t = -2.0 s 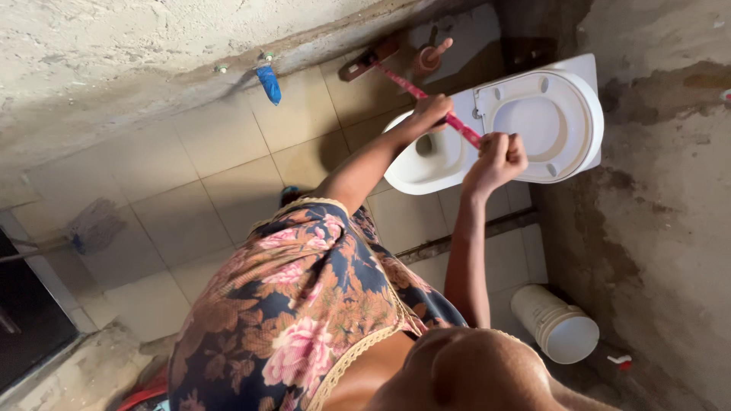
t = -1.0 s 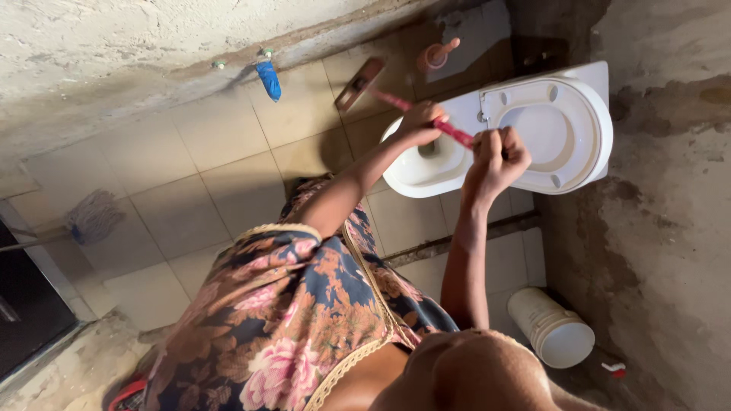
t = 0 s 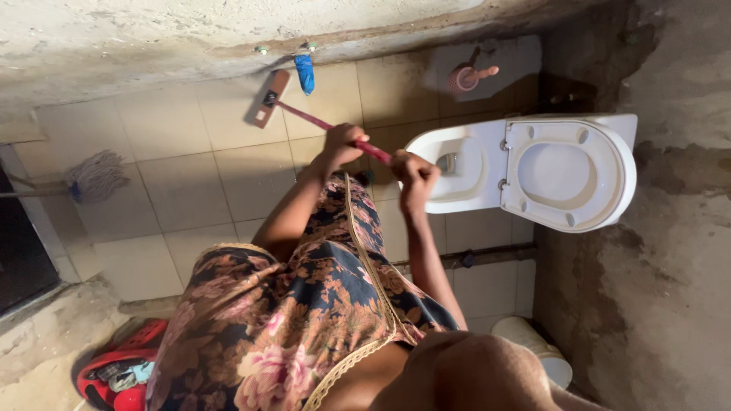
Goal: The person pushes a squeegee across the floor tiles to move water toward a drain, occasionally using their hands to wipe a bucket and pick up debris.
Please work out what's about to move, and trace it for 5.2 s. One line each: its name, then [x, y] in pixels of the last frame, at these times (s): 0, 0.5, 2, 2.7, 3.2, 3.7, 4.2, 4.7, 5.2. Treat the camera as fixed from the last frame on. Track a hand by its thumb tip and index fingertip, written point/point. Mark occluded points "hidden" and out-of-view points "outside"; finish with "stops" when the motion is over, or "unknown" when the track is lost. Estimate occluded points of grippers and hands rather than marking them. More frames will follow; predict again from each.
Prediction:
pink-handled floor squeegee: [321, 124] [426, 113] [355, 165] [90, 231] [117, 229] [60, 263] [106, 248] [58, 238] outside
left hand: [366, 141]/[359, 145] [459, 150]/[461, 141] [398, 178]/[399, 179] [161, 214]/[157, 220] [197, 217]/[192, 223] [161, 230]/[160, 238] [185, 217]/[184, 223] [171, 211]/[169, 216] [29, 168]/[29, 176]
right hand: [407, 159]/[404, 179] [511, 176]/[501, 197] [434, 231]/[444, 241] [129, 262]/[136, 258] [134, 278]/[134, 293] [37, 305]/[39, 323] [109, 264]/[109, 275] outside/[6, 326] outside

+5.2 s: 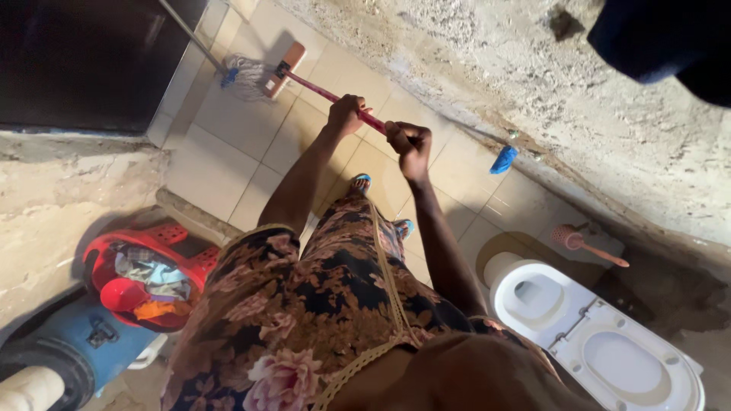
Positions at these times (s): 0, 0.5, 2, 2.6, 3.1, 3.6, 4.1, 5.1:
pink-handled floor squeegee: [326, 94] [393, 120] [501, 228] [408, 222] [484, 257] [486, 278] [290, 228] [352, 265]
left hand: [373, 111]/[363, 113] [431, 167]/[424, 168] [516, 263]/[501, 258] [428, 228]/[422, 230] [500, 282]/[493, 277] [505, 296]/[494, 298] [330, 234]/[318, 233] [385, 275]/[379, 275]
right hand: [395, 127]/[392, 146] [470, 196]/[460, 199] [568, 303]/[557, 317] [479, 271]/[470, 277] [556, 331]/[548, 332] [586, 366]/[574, 386] [351, 274]/[346, 279] [424, 344]/[411, 356]

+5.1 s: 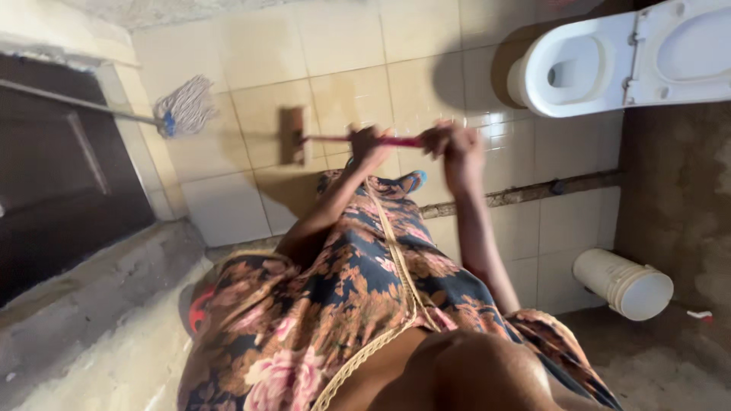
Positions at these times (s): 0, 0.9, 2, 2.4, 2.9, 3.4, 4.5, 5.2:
pink-handled floor squeegee: [343, 139] [491, 124] [588, 144] [609, 163] [576, 149] [576, 63] [564, 58] [596, 149]
left hand: [391, 136]/[387, 141] [522, 130]/[506, 136] [587, 158]/[578, 155] [604, 199]/[588, 192] [584, 159]/[567, 158] [572, 72]/[563, 73] [579, 57]/[565, 63] [560, 147]/[560, 144]
right hand: [443, 129]/[441, 150] [583, 151]/[583, 170] [684, 153]/[674, 174] outside [651, 90]/[653, 117] outside/[663, 13] [649, 11]/[636, 30] [687, 60]/[669, 85]

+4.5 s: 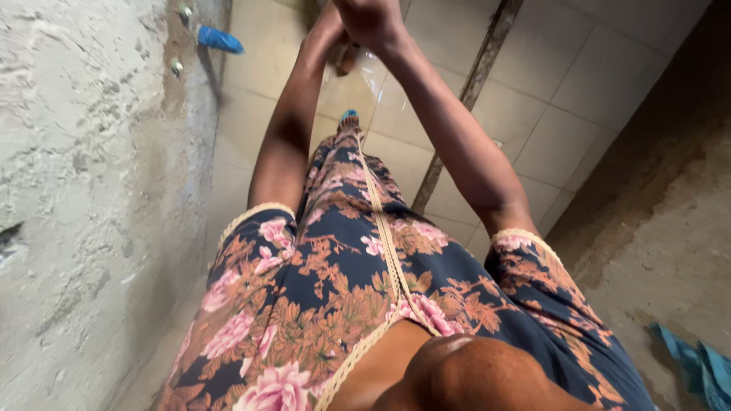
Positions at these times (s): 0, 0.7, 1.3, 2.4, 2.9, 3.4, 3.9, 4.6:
pink-handled floor squeegee: [347, 58] [452, 120] [485, 144] [564, 341] [548, 325] [611, 317] [559, 339] [715, 261]
left hand: [360, 2]/[359, 18] [437, 109]/[437, 96] [450, 131]/[445, 125] [536, 350]/[536, 344] [549, 315]/[547, 309] [572, 313]/[573, 307] [546, 336]/[542, 330] [659, 241]/[654, 236]
right hand: outside/[350, 6] [396, 72]/[415, 90] [448, 147]/[460, 158] [628, 408]/[606, 409] [622, 351]/[605, 353] [655, 389]/[637, 391] [629, 374]/[615, 378] outside

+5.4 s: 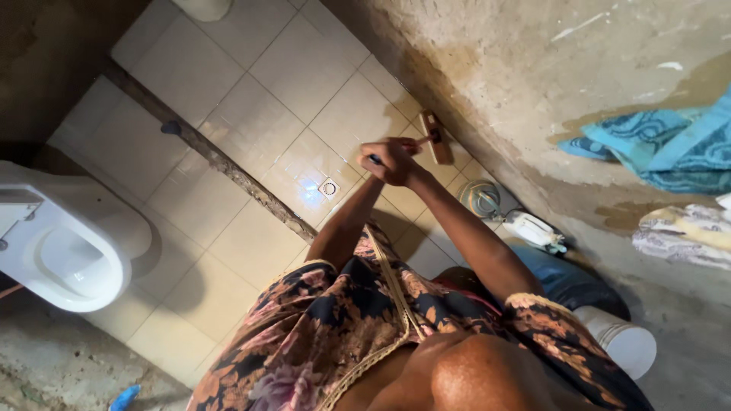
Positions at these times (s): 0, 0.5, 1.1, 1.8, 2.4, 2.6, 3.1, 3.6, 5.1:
pink-handled floor squeegee: [421, 140] [330, 101] [438, 140] [329, 45] [400, 76] [354, 56] outside [250, 7] [159, 102]
left hand: [394, 146]/[398, 144] [331, 114]/[329, 105] [424, 97]/[423, 88] [362, 38]/[360, 42] [384, 31]/[372, 23] [331, 3]/outside outside outside [159, 74]/[170, 78]
right hand: [361, 161]/[372, 162] [285, 158]/[301, 151] [385, 96]/[402, 99] [343, 2]/[363, 9] [322, 0]/[343, 2] outside outside outside [34, 6]/[50, 12]

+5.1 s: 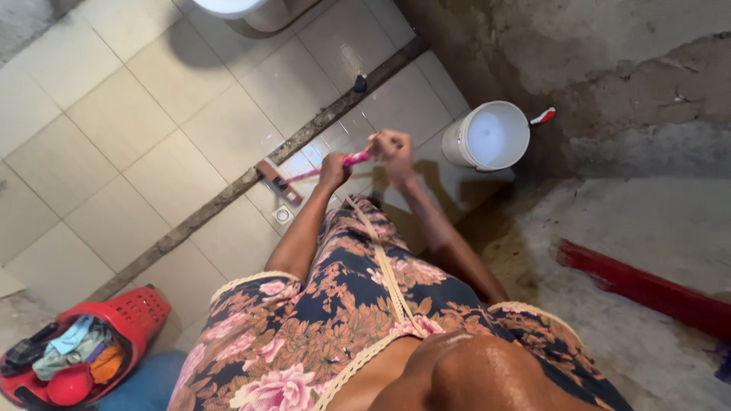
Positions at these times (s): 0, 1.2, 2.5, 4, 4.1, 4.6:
pink-handled floor squeegee: [315, 174] [394, 149] [328, 213] outside outside outside
left hand: [352, 158]/[349, 164] [424, 140]/[425, 138] [371, 167]/[362, 166] outside outside outside
right hand: [375, 135]/[370, 145] [473, 111]/[473, 128] [349, 170]/[367, 176] outside outside outside

